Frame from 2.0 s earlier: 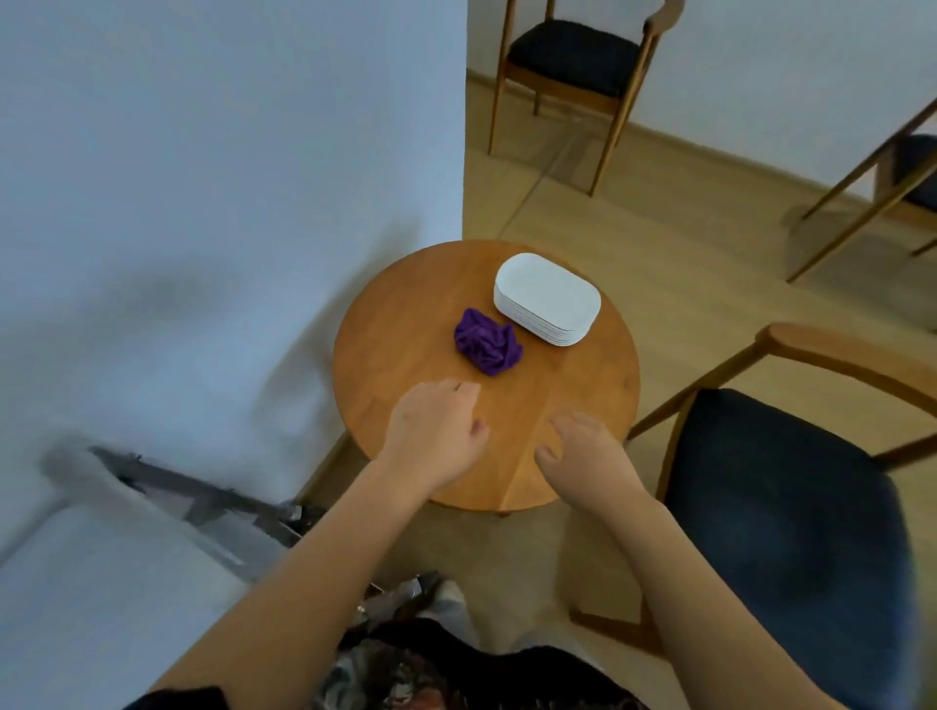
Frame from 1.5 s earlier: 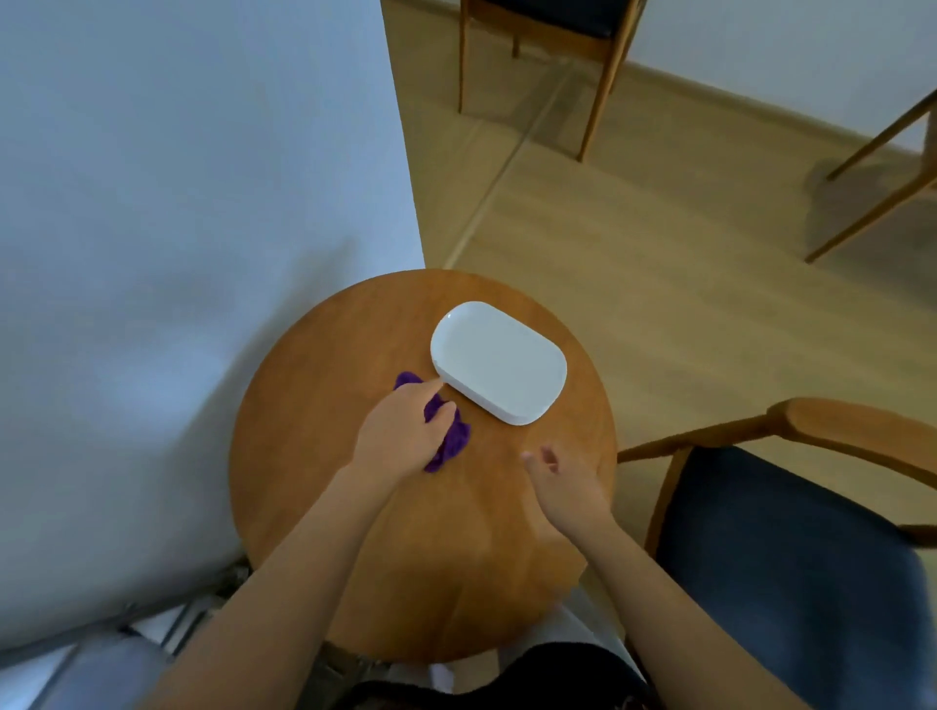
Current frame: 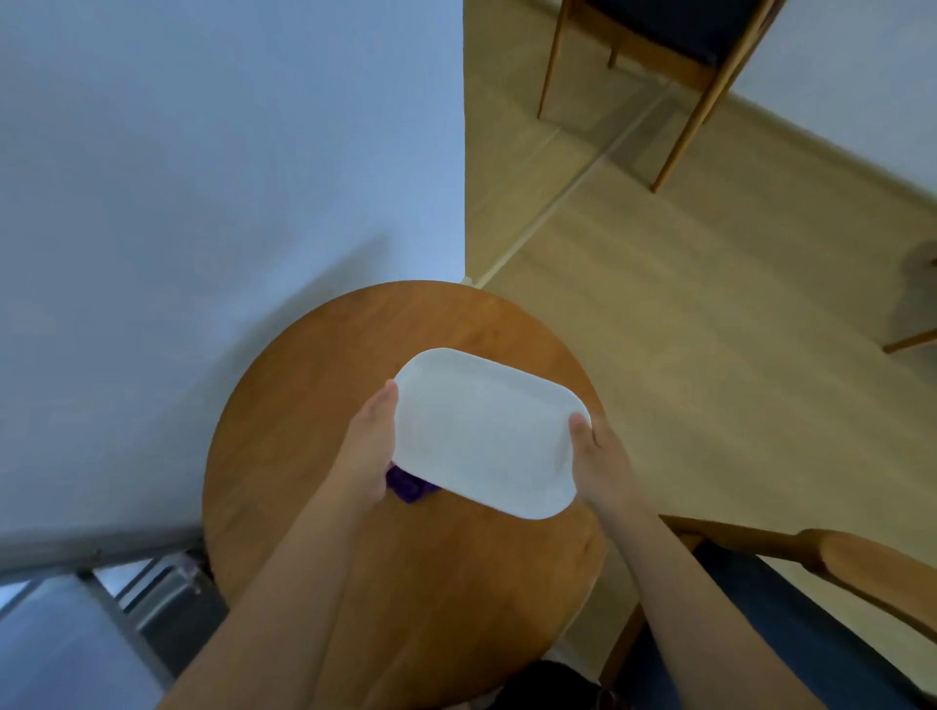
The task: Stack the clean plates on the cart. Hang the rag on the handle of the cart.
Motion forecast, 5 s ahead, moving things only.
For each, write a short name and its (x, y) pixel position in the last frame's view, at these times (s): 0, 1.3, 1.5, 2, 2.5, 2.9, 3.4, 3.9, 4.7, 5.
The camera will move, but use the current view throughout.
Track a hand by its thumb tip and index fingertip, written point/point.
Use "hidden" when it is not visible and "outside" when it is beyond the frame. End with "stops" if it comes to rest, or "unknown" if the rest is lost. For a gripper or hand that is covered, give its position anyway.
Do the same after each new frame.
stack of white rectangular plates: (488, 432) outside outside outside outside stops
purple rag: (410, 483) (410, 483) (410, 483) (410, 483) (410, 483) (410, 483) (410, 483) (400, 443) outside outside
left hand: (392, 380)/(411, 390) outside outside outside outside outside (319, 545)/(326, 516) (324, 556)/(331, 536) outside unknown
right hand: (576, 406)/(552, 408) outside outside outside outside outside (383, 487)/(390, 467) (378, 473)/(392, 467) outside outside

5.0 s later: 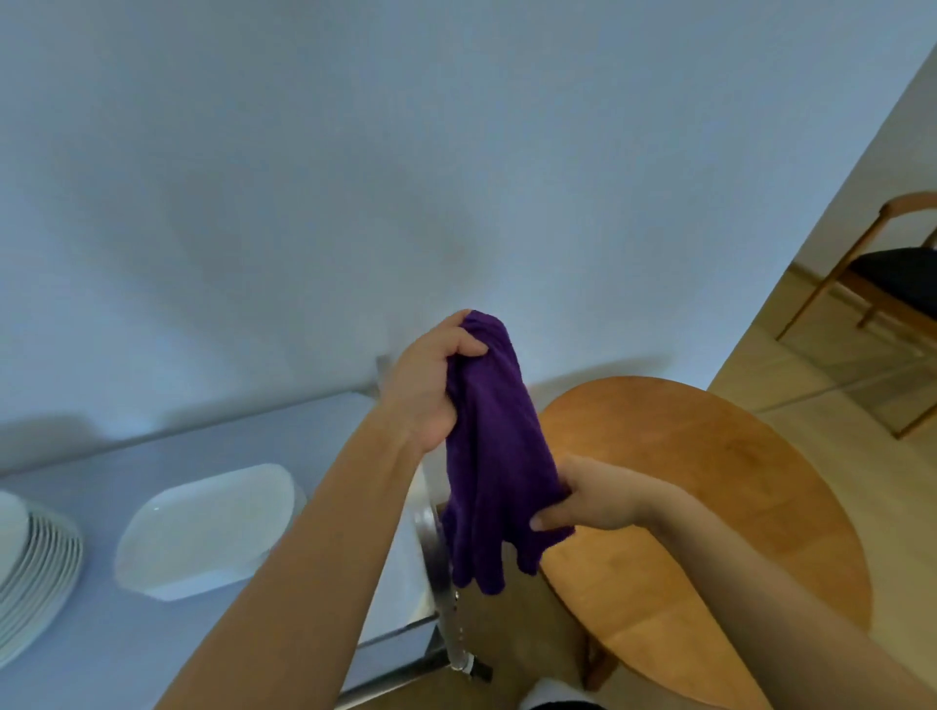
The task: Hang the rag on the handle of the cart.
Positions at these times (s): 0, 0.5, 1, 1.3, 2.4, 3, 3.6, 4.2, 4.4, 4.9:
purple rag: (498, 454) (559, 431) (610, 479) (585, 453) (525, 396) (558, 368) (559, 442) (547, 433) (530, 435) (452, 418)
left hand: (479, 359)/(492, 336) (430, 312)/(438, 323) (592, 343)/(599, 352) (608, 339)/(620, 335) (458, 282)/(495, 279) (591, 269)/(590, 274) (533, 320)/(537, 373) (468, 365)/(513, 425) (477, 374)/(495, 368) (377, 369)/(380, 363)
right hand: (529, 518)/(524, 510) (654, 377)/(679, 380) (612, 333)/(625, 335) (617, 323)/(622, 324) (588, 334)/(585, 363) (647, 192)/(713, 81) (606, 342)/(559, 356) (573, 352)/(536, 358) (554, 354)/(520, 367) (495, 371)/(484, 361)

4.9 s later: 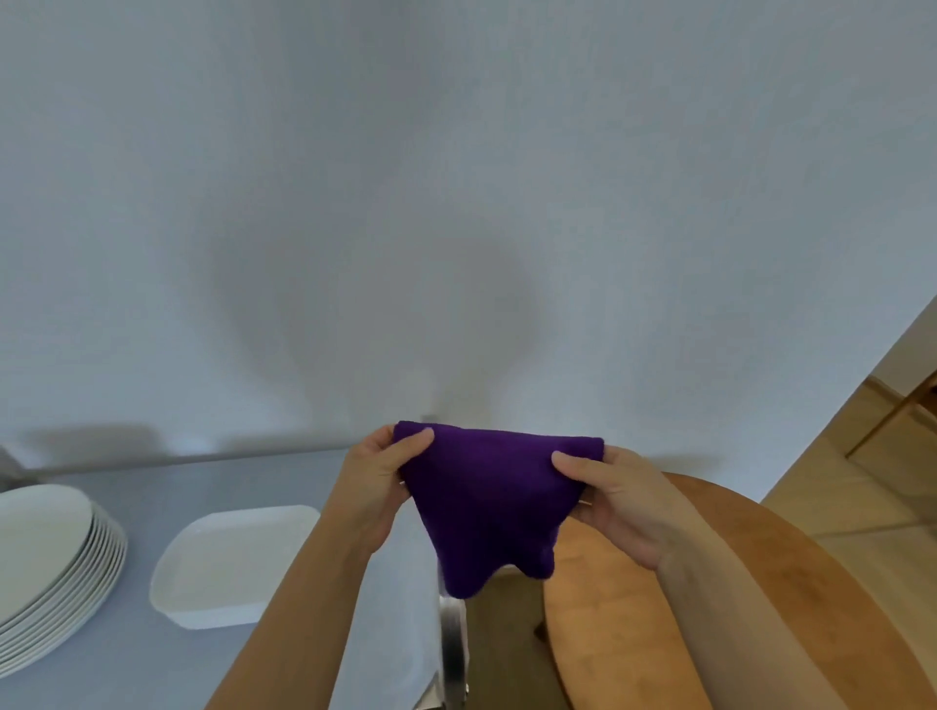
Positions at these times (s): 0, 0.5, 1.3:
purple rag: (496, 498) (368, 473) (461, 534)
left hand: (433, 437)/(436, 431) (365, 395)/(350, 350) (485, 473)/(493, 462)
right hand: (547, 459)/(536, 445) (451, 505)/(453, 510) (508, 582)/(498, 587)

